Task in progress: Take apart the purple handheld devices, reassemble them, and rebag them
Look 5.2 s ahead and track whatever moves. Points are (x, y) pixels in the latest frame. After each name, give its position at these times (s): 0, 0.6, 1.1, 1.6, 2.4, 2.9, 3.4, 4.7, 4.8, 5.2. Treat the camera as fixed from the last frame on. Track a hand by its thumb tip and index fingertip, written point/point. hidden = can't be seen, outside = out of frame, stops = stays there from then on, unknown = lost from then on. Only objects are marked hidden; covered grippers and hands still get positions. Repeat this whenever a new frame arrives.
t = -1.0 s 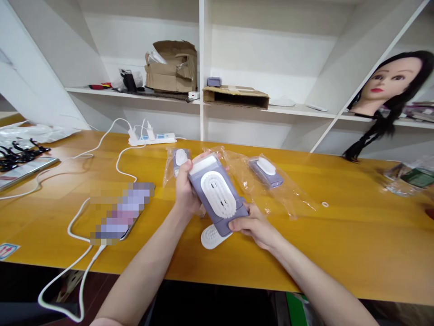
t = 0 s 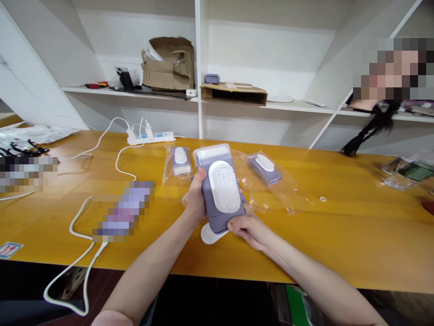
purple device body with white brush: (220, 184) (222, 175) (212, 172) (242, 172) (237, 172) (238, 171) (234, 170) (212, 177) stops
purple end cap: (226, 221) (253, 191) (231, 203) (235, 205) (240, 199) (241, 198) (242, 198) (237, 201) (238, 198) (237, 204)
clear plastic cap: (212, 153) (201, 156) (200, 139) (250, 139) (238, 145) (238, 144) (231, 144) (188, 162) (186, 163) (184, 165)
white roller: (212, 154) (201, 157) (200, 139) (251, 139) (238, 145) (238, 144) (231, 144) hidden hidden hidden
left hand: (200, 165)/(230, 168) (207, 177)/(215, 170) (231, 190)/(227, 178) (226, 186)/(235, 177) (237, 196)/(233, 184) (235, 192)/(233, 178) (234, 185)/(228, 174) (221, 176)/(215, 169) (218, 176)/(216, 169) (218, 178)/(215, 170)
right hand: (227, 227)/(235, 220) (236, 197)/(246, 191) (230, 211)/(235, 190) (235, 207)/(232, 193) (239, 203)/(238, 189) (238, 200)/(241, 194) (237, 204)/(236, 191) (235, 202)/(236, 188) (238, 200)/(237, 187) (242, 202)/(233, 200)

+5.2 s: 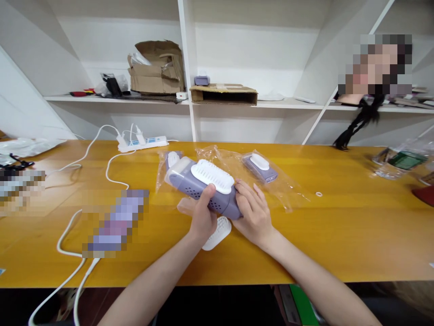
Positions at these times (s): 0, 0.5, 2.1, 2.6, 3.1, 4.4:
purple device body with white brush: (204, 183) (201, 181) (215, 191) (209, 186) (213, 189) (177, 189)
purple end cap: (233, 206) (231, 202) (224, 226) (225, 216) (225, 228) (273, 229)
clear plastic cap: (176, 170) (173, 167) (203, 163) (190, 160) (201, 167) (150, 171)
white roller: hidden hidden (203, 163) (190, 160) (201, 167) (150, 172)
left hand: (211, 182)/(209, 173) (209, 181)/(203, 172) (216, 198)/(224, 179) unknown
right hand: (238, 204)/(229, 203) (219, 214)/(228, 181) (231, 229)/(223, 211) (229, 213)/(224, 198) (230, 227)/(224, 210) (285, 233)/(260, 223)

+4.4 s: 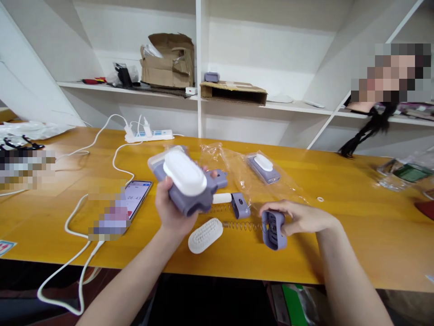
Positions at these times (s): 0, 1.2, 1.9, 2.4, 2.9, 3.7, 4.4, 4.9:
purple device body with white brush: (184, 181) (224, 186) (229, 192) (227, 189) (226, 197) (232, 190) (232, 193) (246, 190)
purple end cap: (273, 229) (282, 217) (285, 222) stops
clear plastic cap: (160, 161) (212, 164) (219, 167) (236, 181) (258, 199) (261, 190) (260, 196) (258, 191)
white roller: (160, 162) (212, 165) (219, 167) hidden hidden (259, 190) hidden hidden
metal coil spring: (243, 226) (255, 220) stops
left hand: (172, 176)/(189, 160) (221, 179)/(227, 176) (216, 174)/(229, 176) (211, 173)/(225, 177) (209, 173)/(226, 184) (217, 193)/(218, 178) (219, 194)/(220, 182) (248, 221)/(231, 168)
right hand: (285, 233)/(260, 221) (284, 202)/(272, 193) (231, 236)/(248, 170) (238, 207)/(242, 173) (246, 216)/(244, 178) (251, 205)/(250, 173) (247, 211)/(245, 177) (264, 206)/(250, 193)

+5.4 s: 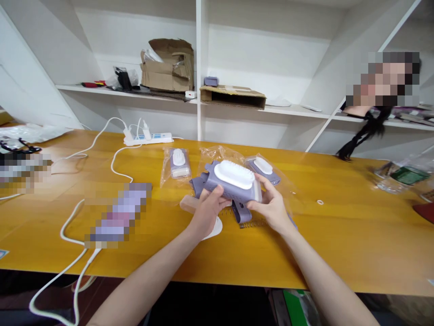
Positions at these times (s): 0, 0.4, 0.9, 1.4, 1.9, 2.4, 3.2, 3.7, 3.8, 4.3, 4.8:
purple device body with white brush: (231, 181) (225, 184) (229, 192) (208, 173) (203, 165) (205, 165) (220, 180) (241, 203) (240, 203) stops
clear plastic cap: (257, 190) (250, 197) (261, 199) (272, 188) (271, 210) (236, 243) (237, 235) stops
white roller: (256, 190) (248, 197) (257, 199) (234, 169) (227, 157) (229, 158) (247, 180) (265, 190) (263, 189) (267, 197) (267, 200)
left hand: (222, 183)/(223, 180) (215, 178)/(222, 174) (223, 207)/(220, 168) (207, 181)/(197, 165) (197, 171)/(189, 162) (197, 171)/(190, 163) (216, 189)/(206, 169) (237, 223)/(233, 182) (236, 226)/(233, 181) (236, 222)/(230, 185) (237, 222)/(233, 187)
right hand: (247, 202)/(251, 174) (233, 211)/(248, 177) (243, 217)/(248, 184) (253, 193)/(267, 171) (271, 230)/(257, 197) (244, 266)/(218, 231) (257, 191)/(254, 195) (264, 186)/(258, 189) (263, 187)/(257, 188) (265, 187)/(260, 188) (266, 185)/(263, 190)

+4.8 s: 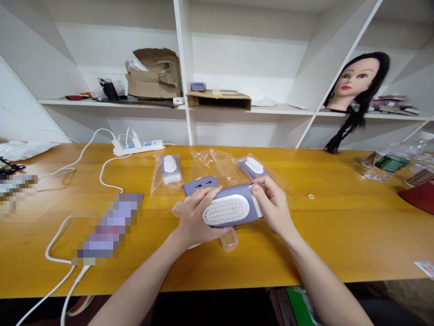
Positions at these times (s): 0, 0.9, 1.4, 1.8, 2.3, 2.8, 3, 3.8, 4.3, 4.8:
purple device body with white brush: (229, 207) (228, 206) (227, 203) (204, 179) (200, 177) (202, 179) (208, 183) (219, 192) (221, 197) (216, 197)
white roller: (256, 199) (254, 196) (263, 190) (251, 207) (245, 190) (243, 195) (243, 203) hidden hidden hidden
left hand: (229, 224)/(222, 189) (230, 225)/(221, 188) (231, 221)/(221, 185) (212, 192)/(199, 176) (209, 189)/(196, 177) (210, 191)/(194, 174) (216, 198)/(200, 172) (224, 208)/(210, 178) (200, 188)/(214, 190) (198, 190)/(203, 174)
right hand: (254, 184)/(252, 190) (250, 186)/(251, 190) (271, 175)/(267, 180) (246, 196)/(250, 199) (248, 176)/(246, 179) (240, 186)/(241, 187) (237, 195)/(239, 196) (237, 201)/(231, 168) (228, 220)/(227, 182) (228, 198)/(223, 187)

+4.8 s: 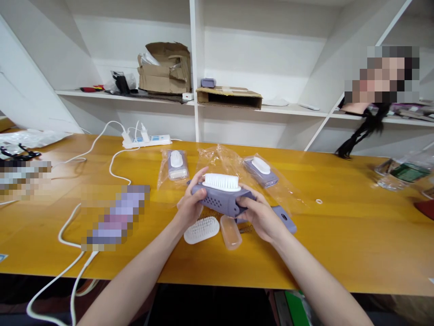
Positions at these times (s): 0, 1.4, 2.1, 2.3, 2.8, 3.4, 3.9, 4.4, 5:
purple device body with white brush: (222, 196) (226, 206) (222, 189) (227, 193) (228, 202) (228, 202) (227, 200) (231, 205) (231, 207)
left hand: (205, 187)/(209, 172) (215, 185)/(217, 179) (218, 196)/(215, 182) (221, 197)/(218, 177) (220, 201)/(222, 187) (219, 201)/(222, 188) (218, 199)/(222, 184) (225, 205)/(228, 184) (224, 205)/(228, 189)
right hand: (235, 197)/(229, 186) (238, 184)/(231, 177) (237, 189)/(237, 179) (235, 202)/(239, 171) (236, 224)/(233, 177) (235, 227)/(232, 181) (235, 224)/(232, 178) (239, 226)/(232, 181) (241, 230)/(232, 185)

